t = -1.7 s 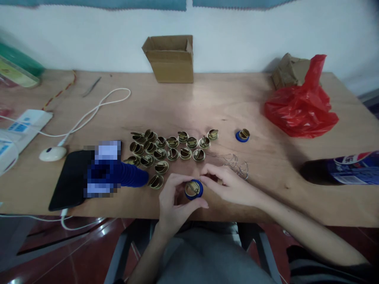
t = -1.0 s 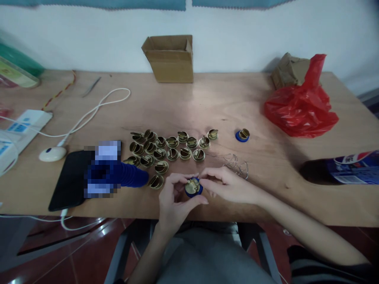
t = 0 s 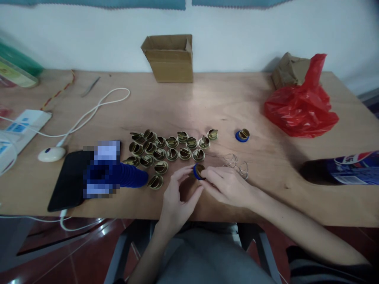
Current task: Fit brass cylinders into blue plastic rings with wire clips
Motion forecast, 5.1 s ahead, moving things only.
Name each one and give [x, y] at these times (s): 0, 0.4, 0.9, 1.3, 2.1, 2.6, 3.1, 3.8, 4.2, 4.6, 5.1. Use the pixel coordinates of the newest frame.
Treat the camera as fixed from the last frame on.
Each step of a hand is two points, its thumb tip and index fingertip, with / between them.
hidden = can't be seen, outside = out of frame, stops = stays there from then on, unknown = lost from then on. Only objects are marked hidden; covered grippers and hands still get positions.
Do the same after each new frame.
brass cylinder in blue ring: [199, 172] [198, 168] [227, 138] [230, 139] [229, 143] [227, 142] [231, 137] stops
brass cylinder: [213, 134] [213, 134] [213, 134] [213, 134] [213, 134] [213, 134] [213, 134] [216, 139] [213, 150] [199, 179] [190, 178]
left hand: [199, 187]/[190, 170] [198, 184]/[188, 166] [195, 181]/[190, 167] [195, 180]/[192, 169] [195, 180]/[193, 170] [194, 180]/[193, 170] [194, 180]/[194, 172] [195, 180]/[196, 173] [195, 183]/[193, 168] [195, 183]/[195, 168] [193, 180]/[194, 172]
right hand: [202, 181]/[201, 183] [215, 172]/[198, 171] [237, 144]/[229, 139] [236, 141]/[234, 140] [232, 142]/[236, 147] [236, 140]/[235, 141] [227, 149]/[222, 140] [221, 140]/[211, 134] [218, 145]/[217, 147] [200, 172]/[200, 173] [111, 181]/[103, 171]

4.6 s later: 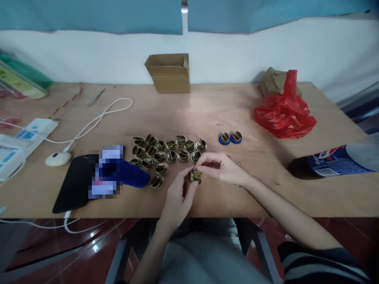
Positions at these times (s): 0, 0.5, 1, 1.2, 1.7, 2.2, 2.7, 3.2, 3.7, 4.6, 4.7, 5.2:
brass cylinder: [196, 175] [189, 175] [191, 171] [189, 173] [186, 173] [188, 178] [186, 178] [188, 176] [190, 178] [188, 173] [187, 176] [190, 179]
blue plastic ring: hidden [107, 171] [104, 158] [159, 146] [185, 174] [186, 176] [186, 177] [188, 174] [190, 176] [188, 175] [187, 176] [190, 179]
left hand: [193, 181]/[193, 168] [191, 179]/[192, 172] [188, 179]/[190, 168] [190, 179]/[186, 167] [186, 179]/[174, 170] [181, 177]/[178, 165] [179, 177]/[177, 169] [187, 181]/[180, 170] [183, 180]/[185, 169] [185, 178]/[186, 167] [188, 180]/[186, 167] [194, 185]/[189, 170]
right hand: [197, 169]/[198, 171] [121, 175]/[114, 167] [98, 167]/[92, 160] [155, 150]/[152, 145] [187, 179]/[181, 164] [189, 186]/[183, 164] [193, 176]/[190, 181] [193, 174]/[190, 179] [195, 173]/[193, 182] [195, 180]/[189, 179] [193, 182]/[188, 181] [229, 172]/[228, 163]

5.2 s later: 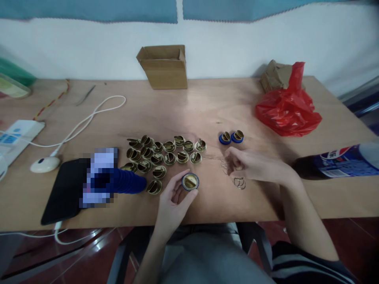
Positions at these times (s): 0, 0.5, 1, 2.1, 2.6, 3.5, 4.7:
brass cylinder: [190, 182] [190, 181] [191, 183] [191, 183] [192, 182] [194, 187] [193, 191]
blue plastic ring: [190, 182] [190, 181] [191, 183] [191, 183] [192, 182] [192, 188] [190, 191]
thin wire clip: [226, 167] [219, 160] [221, 159] [219, 158] [219, 157] [197, 176] [192, 185]
left hand: [194, 189]/[188, 172] [194, 188]/[188, 172] [196, 189]/[190, 173] [196, 189]/[191, 173] [197, 189]/[191, 173] [201, 196]/[192, 180] [199, 196]/[188, 181]
right hand: [231, 173]/[230, 164] [227, 163]/[228, 167] [230, 157]/[230, 162] [222, 154]/[226, 159] [221, 154]/[226, 159] [196, 178]/[200, 183] [188, 192]/[196, 193]

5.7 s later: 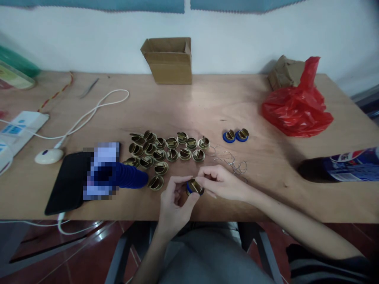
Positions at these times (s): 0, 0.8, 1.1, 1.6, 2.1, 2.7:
brass cylinder: [196, 185] [195, 186] [194, 184] [194, 191] [198, 182] [255, 145]
blue plastic ring: [194, 187] [193, 186] [192, 183] [197, 190] [197, 184] [254, 148]
left hand: [195, 190]/[191, 180] [195, 188]/[192, 178] [199, 194]/[187, 177] [203, 196]/[197, 184] [201, 191]/[195, 169] [200, 187]/[205, 187]
right hand: [191, 181]/[203, 190] [194, 179]/[201, 188] [195, 179]/[199, 181] [198, 182]/[200, 177] [198, 182]/[201, 183] [255, 141]/[260, 145]

